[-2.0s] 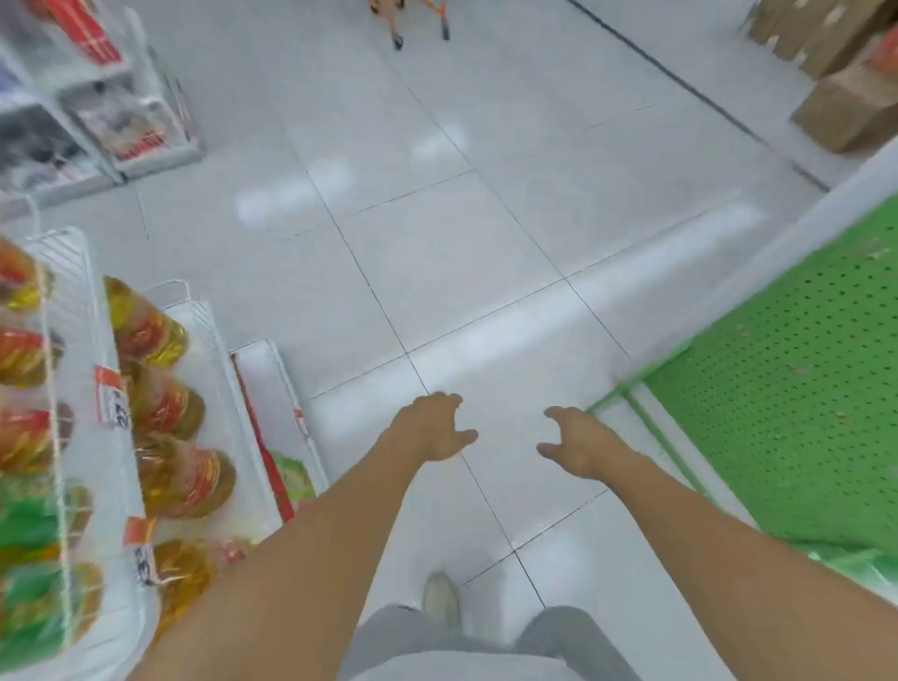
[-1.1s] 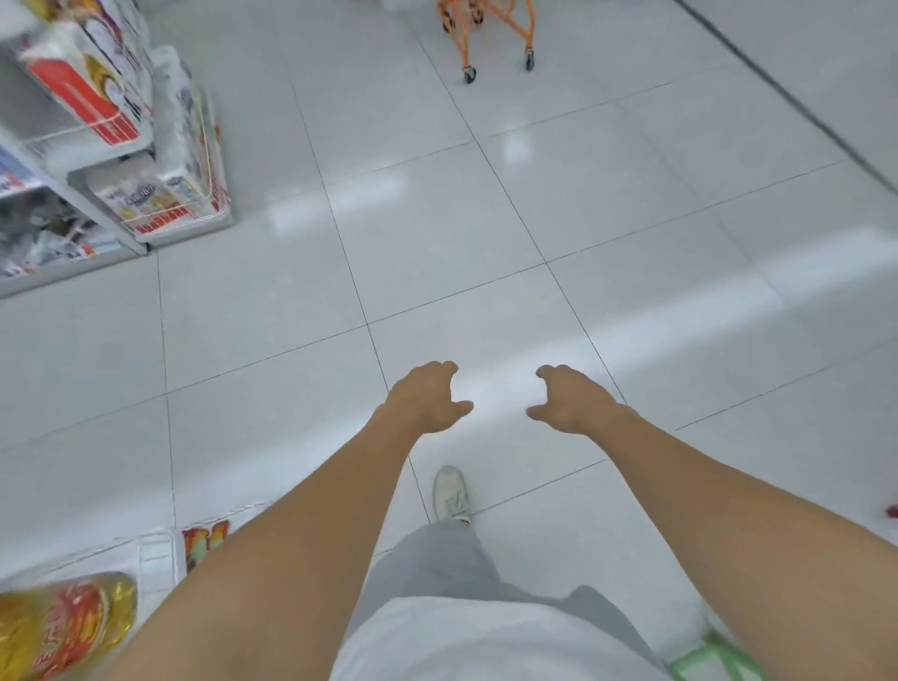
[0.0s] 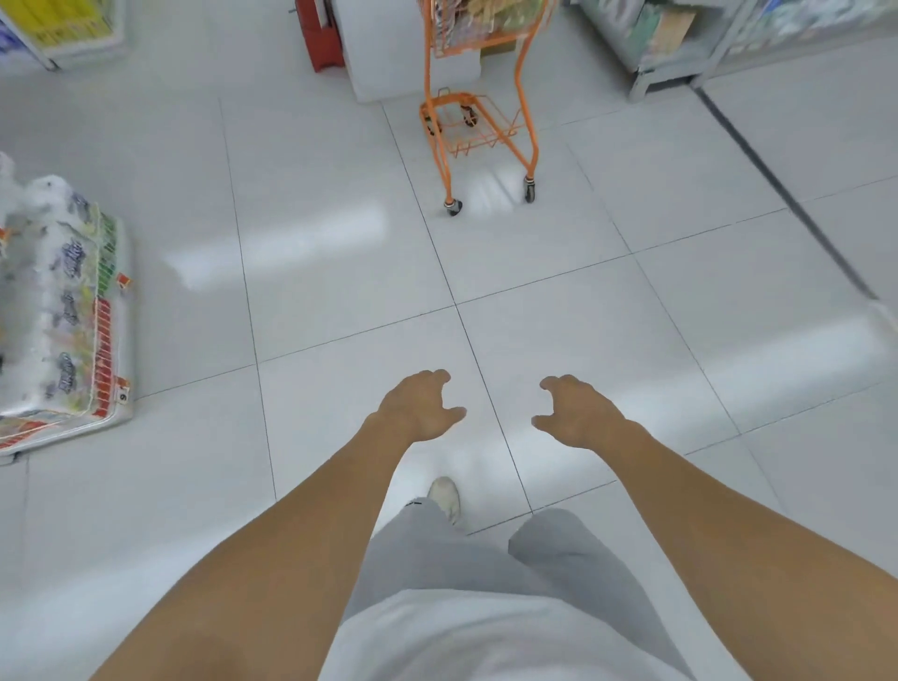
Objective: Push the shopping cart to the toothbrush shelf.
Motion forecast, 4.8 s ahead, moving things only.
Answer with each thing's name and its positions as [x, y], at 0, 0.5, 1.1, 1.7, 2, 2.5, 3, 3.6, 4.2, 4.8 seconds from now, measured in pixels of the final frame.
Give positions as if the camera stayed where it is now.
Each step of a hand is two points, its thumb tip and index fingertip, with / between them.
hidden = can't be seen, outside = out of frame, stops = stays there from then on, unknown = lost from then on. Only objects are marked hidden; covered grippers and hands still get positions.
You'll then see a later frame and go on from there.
orange shopping cart: [480, 84] [480, 84] [480, 84] outside outside outside outside outside [435, 4] [434, 51]
left hand: [462, 405]/[444, 373] [527, 163]/[510, 150] outside outside outside [481, 0]/[484, 0] [492, 18]/[494, 28] [508, 42]/[515, 49] [507, 55]/[515, 55] [513, 76]/[524, 74]
right hand: [537, 415]/[546, 383] [573, 173]/[577, 159] outside outside outside outside outside outside outside [428, 29]/[426, 25]

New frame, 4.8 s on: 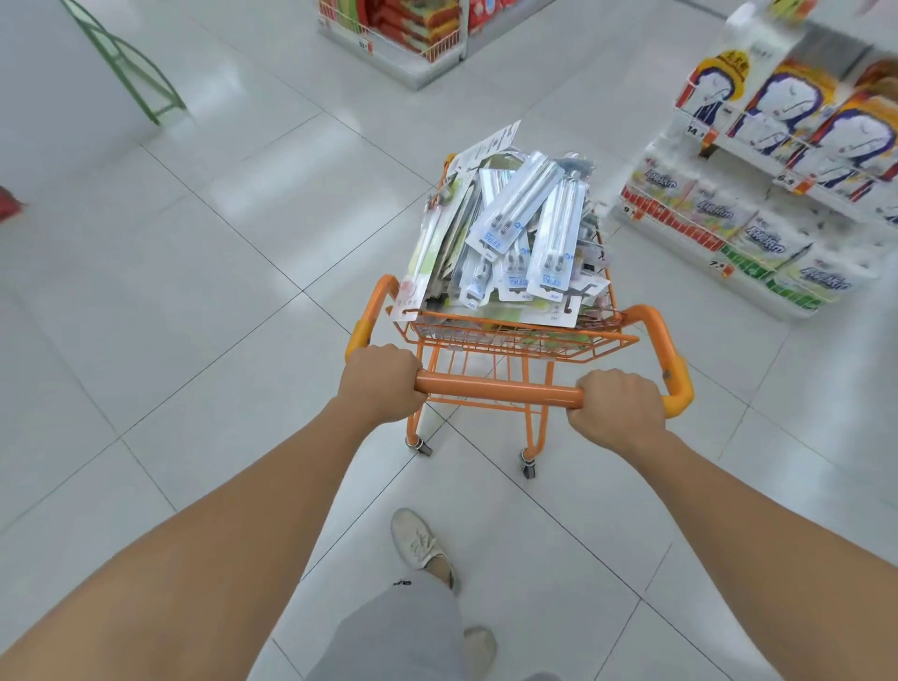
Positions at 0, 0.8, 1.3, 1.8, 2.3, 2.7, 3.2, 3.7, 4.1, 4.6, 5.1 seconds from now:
orange shopping cart: [511, 302] [399, 127] [325, 27] outside outside outside outside outside outside outside outside
left hand: [416, 379]/[402, 388] [348, 201]/[338, 208] [296, 100]/[289, 105] [242, 18]/[237, 23] outside outside outside outside outside outside outside
right hand: [581, 404]/[589, 410] [471, 176]/[480, 177] [394, 64]/[402, 64] outside outside outside outside outside outside outside outside

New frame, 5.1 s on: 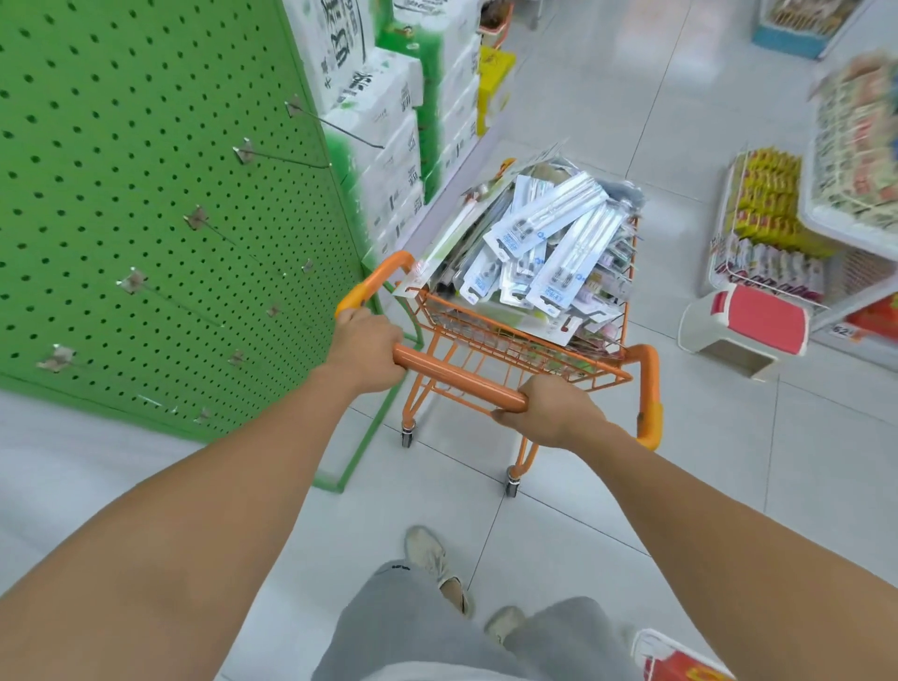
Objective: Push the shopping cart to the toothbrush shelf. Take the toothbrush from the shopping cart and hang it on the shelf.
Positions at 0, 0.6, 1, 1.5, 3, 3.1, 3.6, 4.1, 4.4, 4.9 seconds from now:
orange shopping cart: [516, 316] [550, 237] [577, 213] [459, 235] stops
bunch of twin toothbrush packs: [546, 216] [546, 216] [546, 216] [546, 216] [590, 138] [597, 156] [577, 181] [340, 290] [138, 273] outside
bunch of twin toothbrush packs: [577, 258] [577, 258] [577, 258] [591, 181] [578, 199] [575, 200] [572, 211] [302, 354] outside outside
left hand: [400, 361]/[391, 365] [458, 295]/[462, 286] [503, 267]/[516, 271] [568, 207]/[564, 226] [563, 175]/[551, 177] [565, 175]/[552, 176] [586, 176]/[543, 184] [269, 303]/[243, 293] outside outside
right hand: [494, 411]/[521, 422] [518, 335]/[552, 326] [555, 293]/[576, 291] [613, 193]/[571, 160] [607, 147]/[586, 125] [607, 159]/[590, 151] [581, 160]/[585, 172] [337, 257]/[329, 277] [125, 234]/[109, 251] outside

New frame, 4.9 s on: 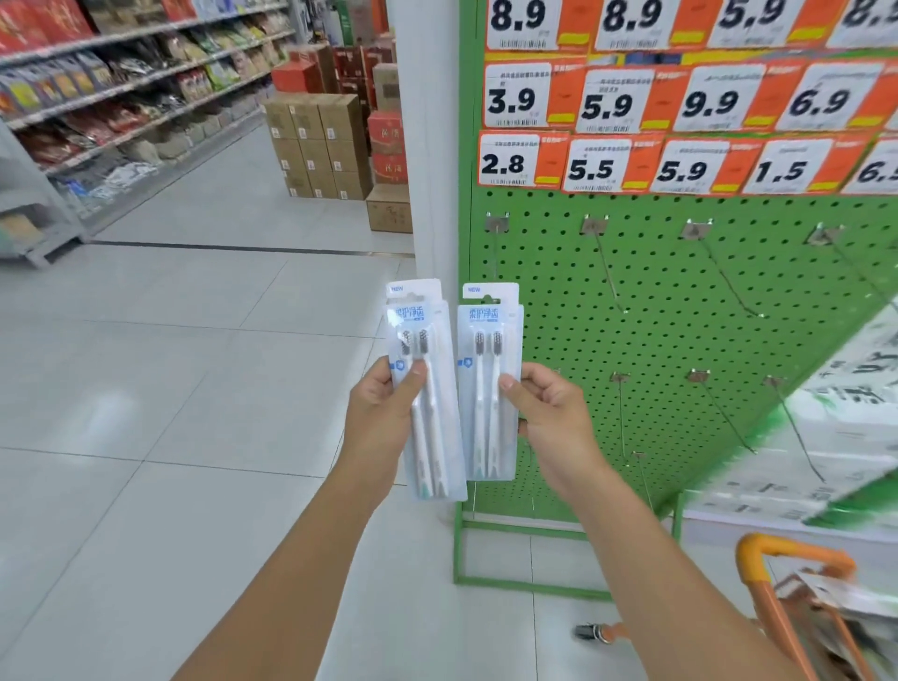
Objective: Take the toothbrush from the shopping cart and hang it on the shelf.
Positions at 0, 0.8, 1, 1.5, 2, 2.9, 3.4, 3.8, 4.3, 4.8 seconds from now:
bunch of twin toothbrush packs: [490, 383] [492, 372] [496, 323] [482, 252] [482, 252] hidden hidden hidden hidden hidden
bunch of twin toothbrush packs: [427, 393] [432, 368] [441, 356] [461, 366] [482, 372] [494, 259] stops
left hand: [421, 363]/[429, 359] [438, 355]/[443, 341] [445, 343]/[450, 334] [465, 367]/[467, 353] [490, 361]/[487, 348] [479, 317]/[468, 320] [851, 660]/[847, 668] outside outside outside
right hand: [501, 379]/[491, 381] [504, 375]/[493, 371] [504, 323]/[496, 324] [506, 345]/[499, 337] [510, 343]/[501, 337] [517, 326]/[523, 323] outside outside outside outside

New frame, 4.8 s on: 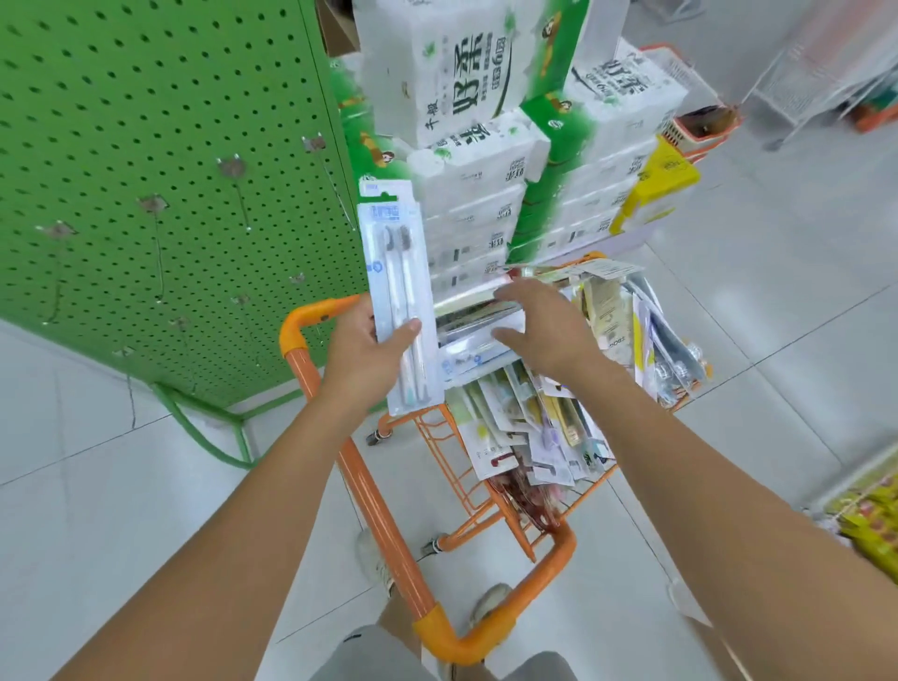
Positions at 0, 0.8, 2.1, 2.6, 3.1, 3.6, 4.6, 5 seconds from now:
twin toothbrush pack: [401, 298] [380, 331] outside outside outside outside outside outside
single toothbrush pack: hidden [495, 362] outside outside outside outside outside outside
left hand: [414, 317]/[407, 293] [394, 345]/[386, 319] outside outside outside outside [90, 345]/[99, 340] [342, 399]/[339, 399]
right hand: [494, 326]/[497, 297] [524, 347]/[518, 344] outside outside outside outside [107, 331]/[91, 330] [418, 433]/[429, 401]

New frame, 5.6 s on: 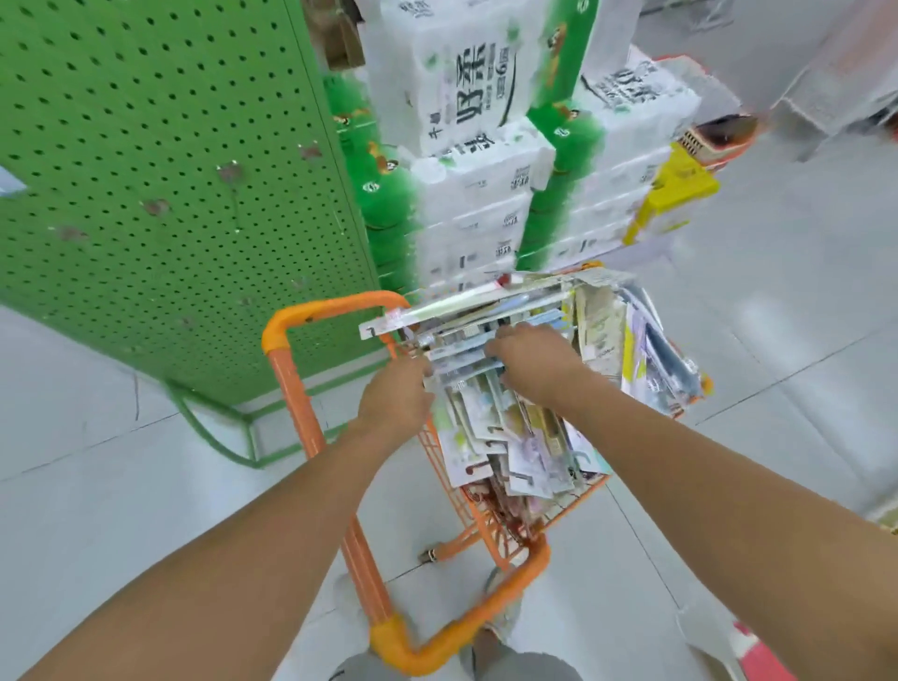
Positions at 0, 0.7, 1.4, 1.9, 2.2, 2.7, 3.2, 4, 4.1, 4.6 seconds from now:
single toothbrush pack: hidden [485, 317] [9, 318] outside outside outside outside outside outside hidden
single toothbrush pack: hidden [423, 323] outside outside outside outside outside outside outside outside
left hand: [424, 390]/[427, 375] [426, 340]/[399, 312] outside outside outside outside outside outside outside outside
right hand: [517, 366]/[494, 352] [507, 342]/[518, 339] [20, 300]/[102, 320] outside outside outside outside outside outside outside

